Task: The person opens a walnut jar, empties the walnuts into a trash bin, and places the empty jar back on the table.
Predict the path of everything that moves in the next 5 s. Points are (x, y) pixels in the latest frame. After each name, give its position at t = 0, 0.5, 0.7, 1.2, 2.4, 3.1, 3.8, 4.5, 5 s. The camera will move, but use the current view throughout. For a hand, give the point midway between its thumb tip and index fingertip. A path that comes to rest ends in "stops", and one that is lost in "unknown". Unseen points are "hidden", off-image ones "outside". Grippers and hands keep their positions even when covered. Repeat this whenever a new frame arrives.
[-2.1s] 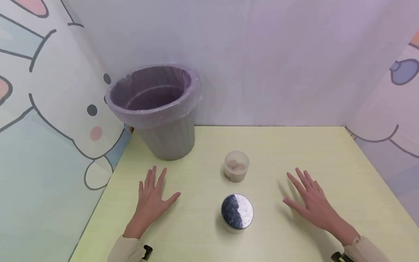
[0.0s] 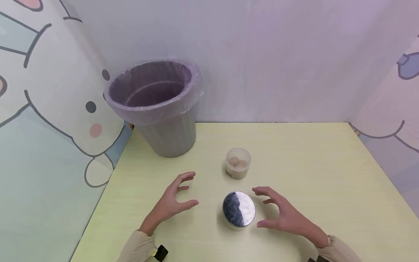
clear plastic jar of walnuts: (238, 218) (238, 218) (238, 218) (238, 219) (240, 211) (242, 205) (244, 207) stops
round glossy black jar lid: (239, 209) (239, 209) (239, 209) (239, 209) (236, 206) (231, 204) stops
left hand: (195, 190) (202, 193) (205, 194) (210, 196) (222, 203) (233, 212) stops
right hand: (258, 209) (252, 212) (249, 214) (241, 216) (240, 213) (237, 207) stops

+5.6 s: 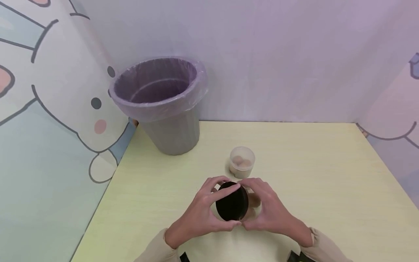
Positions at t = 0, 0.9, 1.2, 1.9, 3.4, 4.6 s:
left hand: (240, 207) (239, 211) (236, 216) (237, 215) (235, 218) (236, 220)

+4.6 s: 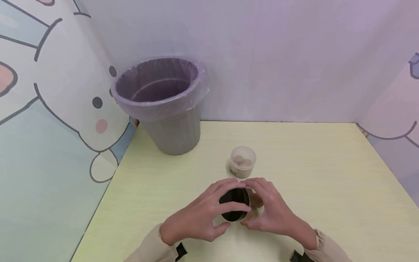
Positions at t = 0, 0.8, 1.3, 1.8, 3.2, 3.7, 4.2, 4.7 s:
left hand: (238, 219) (240, 212) (241, 209) (242, 206) (240, 208) (234, 213) (236, 209) (235, 217)

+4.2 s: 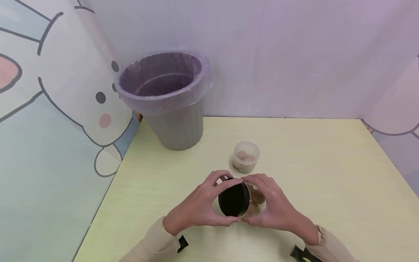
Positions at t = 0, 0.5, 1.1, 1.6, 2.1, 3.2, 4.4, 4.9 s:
round glossy black jar lid: (234, 198) (237, 200) (238, 201) (238, 201) (237, 200) (231, 195) (214, 188) (207, 185)
left hand: (240, 204) (239, 212) (243, 211) (245, 208) (244, 206) (238, 202) (220, 193) (214, 189)
right hand: (242, 203) (245, 204) (246, 206) (246, 206) (245, 205) (248, 202) (254, 200) (255, 198)

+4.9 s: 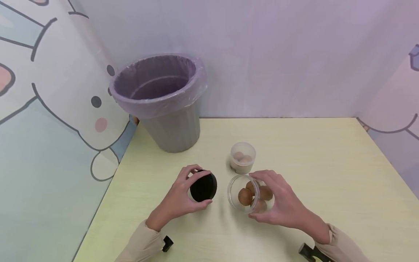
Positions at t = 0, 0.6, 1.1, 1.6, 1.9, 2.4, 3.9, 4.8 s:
clear plastic jar of walnuts: (251, 194) (251, 192) (252, 191) (253, 190) (253, 190) (254, 189) (260, 168) (259, 144)
round glossy black jar lid: (203, 186) (197, 184) (192, 183) (190, 181) (189, 181) (187, 182) (182, 185) (182, 185)
left hand: (210, 190) (204, 186) (199, 185) (196, 183) (195, 183) (194, 185) (164, 156) (137, 135)

